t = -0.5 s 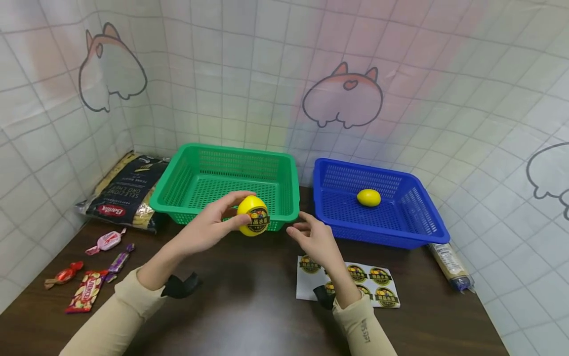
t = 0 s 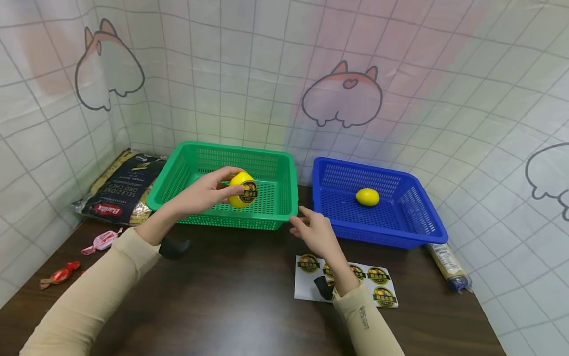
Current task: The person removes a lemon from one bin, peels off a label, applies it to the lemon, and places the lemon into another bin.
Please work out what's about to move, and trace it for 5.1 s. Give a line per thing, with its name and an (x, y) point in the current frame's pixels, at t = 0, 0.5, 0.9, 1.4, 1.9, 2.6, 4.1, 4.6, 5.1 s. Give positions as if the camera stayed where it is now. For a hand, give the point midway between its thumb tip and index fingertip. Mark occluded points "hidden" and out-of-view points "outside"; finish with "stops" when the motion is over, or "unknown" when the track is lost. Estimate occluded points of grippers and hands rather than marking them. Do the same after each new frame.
yellow lemon: (242, 190) (233, 178) (233, 169) (234, 166) (237, 176) (237, 189) (253, 206) stops
round black and gold sticker: (248, 192) (241, 182) (240, 172) (241, 170) (244, 181) (242, 194) hidden hidden hidden
left hand: (247, 182) (243, 173) (242, 165) (243, 163) (247, 171) (246, 184) (282, 184) (288, 211) (285, 243)
right hand: (293, 210) (292, 205) (291, 205) (291, 206) (293, 205) (291, 207) (293, 206) (300, 212) (302, 230)

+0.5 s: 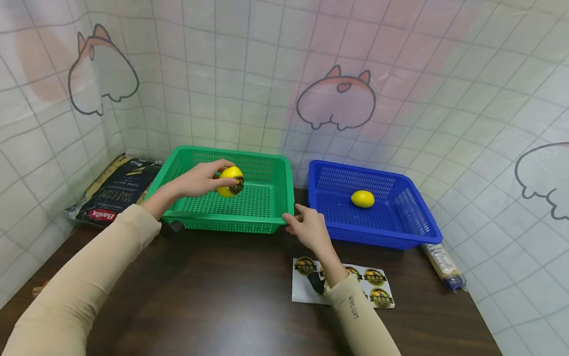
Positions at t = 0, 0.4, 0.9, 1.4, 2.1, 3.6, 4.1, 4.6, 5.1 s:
yellow lemon: (229, 181) (228, 172) (230, 169) (233, 180) (233, 192) (249, 209) stops
round black and gold sticker: (236, 185) (235, 175) (236, 173) (240, 184) (239, 197) hidden hidden hidden hidden
left hand: (238, 176) (238, 168) (239, 166) (243, 174) (243, 187) (278, 186) (284, 213) (281, 246) (278, 252)
right hand: (288, 207) (288, 207) (287, 208) (289, 207) (287, 209) (289, 209) (296, 215) (298, 232) (296, 246)

